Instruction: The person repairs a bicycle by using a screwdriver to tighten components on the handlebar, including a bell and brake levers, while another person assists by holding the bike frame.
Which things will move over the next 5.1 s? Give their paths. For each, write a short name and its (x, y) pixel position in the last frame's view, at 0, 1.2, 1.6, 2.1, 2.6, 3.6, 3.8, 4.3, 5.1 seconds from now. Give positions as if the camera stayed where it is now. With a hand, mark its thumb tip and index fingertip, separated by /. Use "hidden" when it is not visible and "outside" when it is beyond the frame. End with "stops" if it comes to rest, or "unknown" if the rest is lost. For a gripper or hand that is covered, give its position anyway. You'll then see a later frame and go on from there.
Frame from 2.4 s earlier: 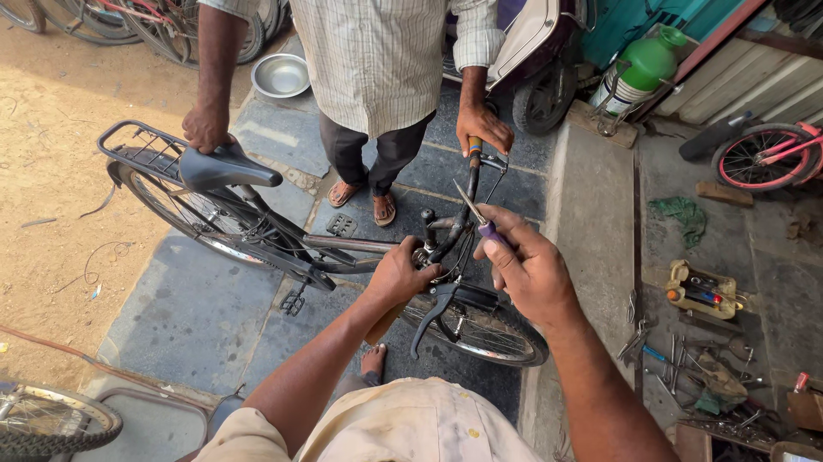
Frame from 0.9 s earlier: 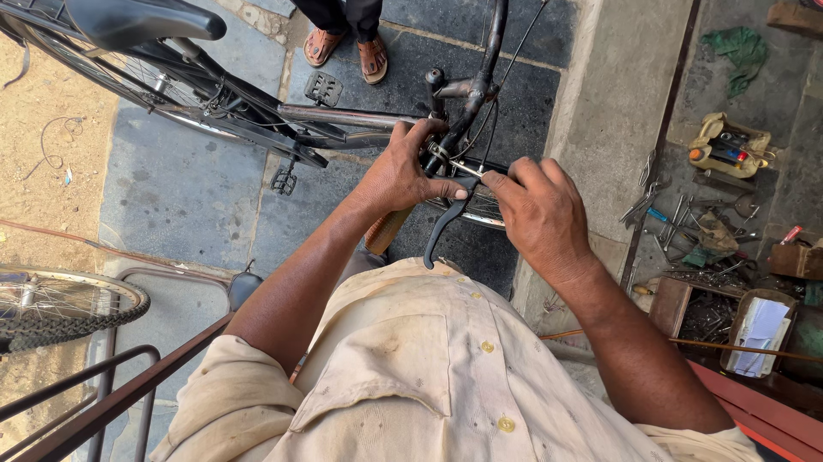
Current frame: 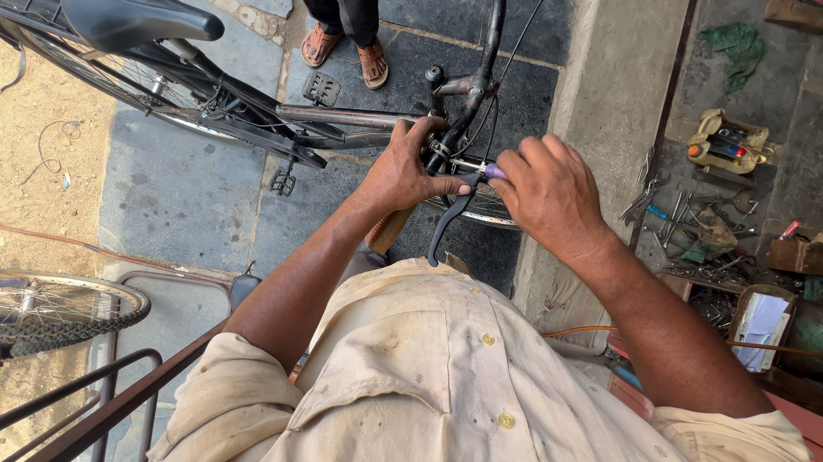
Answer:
purple-handled screwdriver: (485, 168) (478, 179) (476, 183) (477, 179) (474, 180) (477, 176) (485, 184) (499, 166) (652, 122)
black bicycle: (309, 124) (303, 138) (291, 143) (296, 145) (291, 143) (290, 141) (291, 145) (294, 139) (290, 136)
right hand: (492, 185)/(509, 172) (486, 187)/(498, 179) (486, 194)/(493, 178) (480, 189)/(498, 185) (475, 191)/(494, 184) (477, 191)/(494, 183) (483, 193)/(500, 184) (497, 182)/(512, 165) (641, 145)/(640, 131)

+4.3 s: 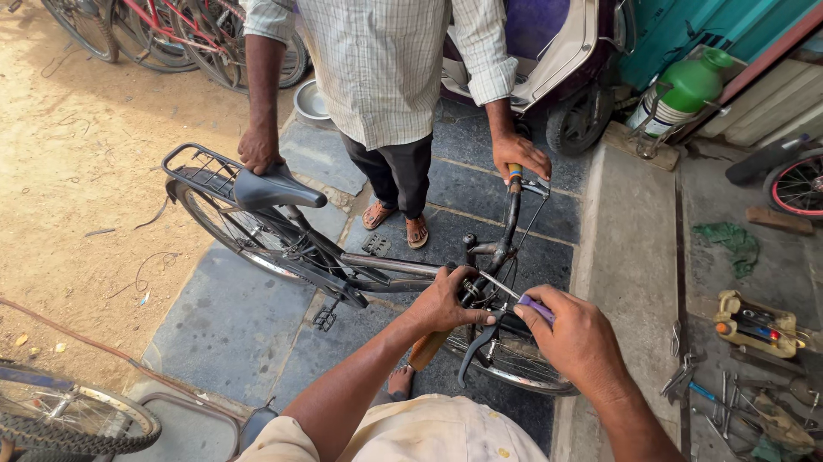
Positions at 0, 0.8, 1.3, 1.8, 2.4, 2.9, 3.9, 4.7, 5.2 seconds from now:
purple-handled screwdriver: (521, 298) (631, 276) (638, 270) (555, 267) (506, 308) (505, 314) (504, 301) (508, 295) (504, 301)
left hand: (492, 325)/(472, 273) (492, 320)/(473, 270) (491, 320)/(471, 270) (492, 320)/(470, 269) (482, 296)/(475, 271) (482, 305)/(474, 272) (488, 294)/(473, 266) stops
right hand: (519, 309)/(531, 298) (626, 291)/(625, 282) (629, 291)/(627, 279) (548, 284)/(557, 268) (509, 322)/(513, 296) (510, 330)/(512, 307) (513, 320)/(511, 296) (509, 312)/(522, 289) (502, 318)/(515, 292)

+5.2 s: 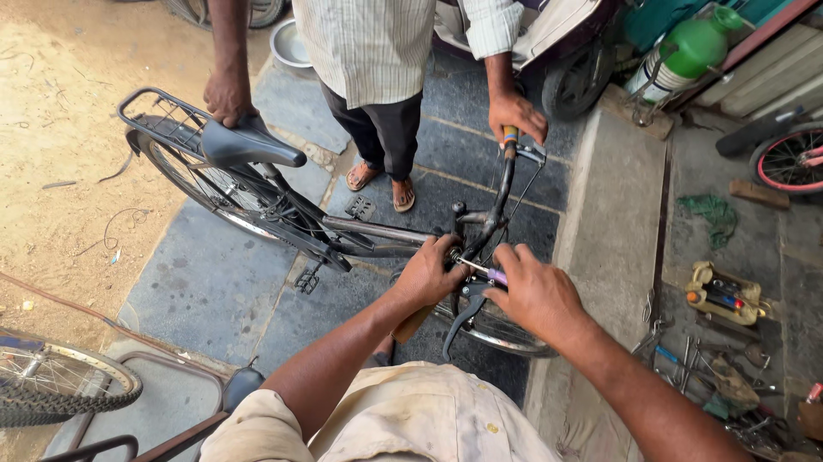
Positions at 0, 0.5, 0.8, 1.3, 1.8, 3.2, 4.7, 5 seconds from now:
purple-handled screwdriver: (490, 272) (486, 271) (485, 267) (484, 271) (491, 270) (494, 283) (526, 270) (525, 267)
black bicycle: (347, 232) (342, 234) (343, 232) (340, 235) (348, 230) (355, 224) (370, 225) (371, 223)
chrome bicycle bell: hidden hidden hidden hidden hidden (459, 239) (507, 234) (506, 232)
left hand: (469, 265)/(455, 237) (463, 268)/(451, 238) (464, 266)/(454, 238) (462, 267)/(453, 238) (469, 263)/(457, 234) (472, 241)/(471, 244) (521, 249)/(497, 227) (523, 246)/(497, 225)
right hand: (487, 289)/(503, 262) (493, 280)/(498, 264) (484, 286)/(497, 259) (492, 286)/(498, 260) (495, 279)/(504, 267) (484, 294)/(506, 289) (510, 276)/(525, 272) (508, 274)/(524, 271)

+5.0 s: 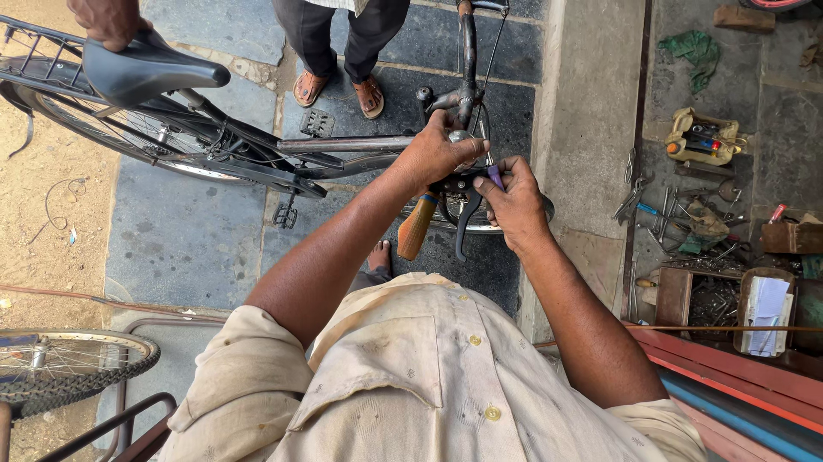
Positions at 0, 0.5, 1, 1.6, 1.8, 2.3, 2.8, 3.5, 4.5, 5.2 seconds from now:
purple-handled screwdriver: (492, 168) (528, 192) (527, 209) (539, 243) (540, 248) (546, 244) (549, 248) (544, 248) (557, 235) (558, 238)
black bicycle: (309, 154) (300, 156) (303, 152) (292, 172) (292, 178) (309, 161) (289, 167) (284, 171) (295, 166) (294, 171)
chrome bicycle bell: (459, 139) (496, 136) stops
left hand: (487, 146)/(456, 125) (405, 181)/(431, 199) (452, 172)/(460, 178) (490, 169)/(505, 195) (477, 202)/(483, 218) (313, 110)/(334, 110) (378, 147)/(384, 168) (397, 146)/(432, 155) (390, 201)/(388, 225) (477, 252)/(480, 264)
right hand: (476, 180)/(492, 173) (525, 188)/(519, 187) (514, 217)/(518, 211) (514, 236)/(540, 226) (511, 236)/(539, 225) (515, 235)/(538, 229) (519, 237)/(540, 232) (514, 236)/(537, 232) (523, 231)/(546, 225) (523, 231)/(548, 228)

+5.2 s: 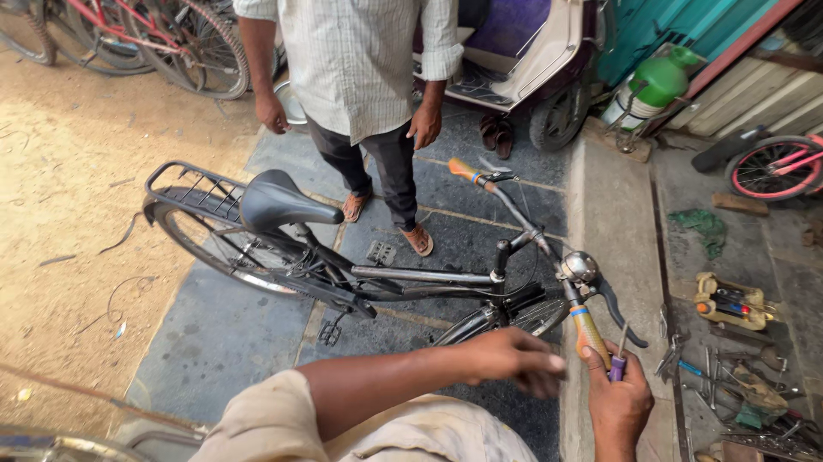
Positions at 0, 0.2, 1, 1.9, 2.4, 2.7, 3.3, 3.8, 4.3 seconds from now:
purple-handled screwdriver: (620, 358) (625, 359) (614, 354) (610, 355) (607, 355) (610, 351) (610, 342) (604, 346) (603, 344)
left hand: (557, 361)/(554, 375) (629, 418)/(635, 422) (490, 344)/(479, 362) (592, 367)/(600, 295) (459, 234)/(445, 194) (455, 256)/(451, 217) (568, 251)/(573, 233) (406, 154)/(407, 141) (511, 209)/(516, 200)
right hand: (586, 349)/(608, 348) (597, 350)/(610, 342) (579, 344)/(600, 344) (579, 347)/(594, 340) (575, 345)/(593, 343) (577, 343)/(594, 341) (577, 334)/(596, 334) stops

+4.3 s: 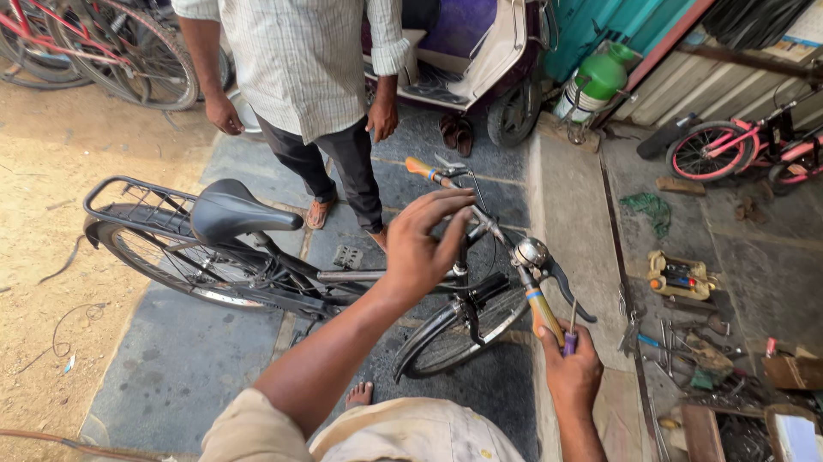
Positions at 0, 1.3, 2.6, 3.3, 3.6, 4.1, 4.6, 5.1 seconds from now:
purple-handled screwdriver: (571, 335) (592, 324) (602, 330) (611, 336) (612, 339) (612, 336) (604, 339) (604, 337)
left hand: (467, 209)/(472, 200) (437, 261)/(440, 250) (429, 257)/(429, 244) (400, 254)/(401, 243) (394, 235)/(395, 224) (425, 242)/(425, 236) (395, 264)/(393, 261) (470, 315)/(480, 289)
right hand: (541, 329)/(559, 327) (564, 325)/(577, 316) (572, 326)/(588, 322) (579, 329)/(594, 326) (580, 331)/(594, 330) (582, 333)/(597, 331) (575, 331)/(593, 327) (578, 329)/(586, 325)

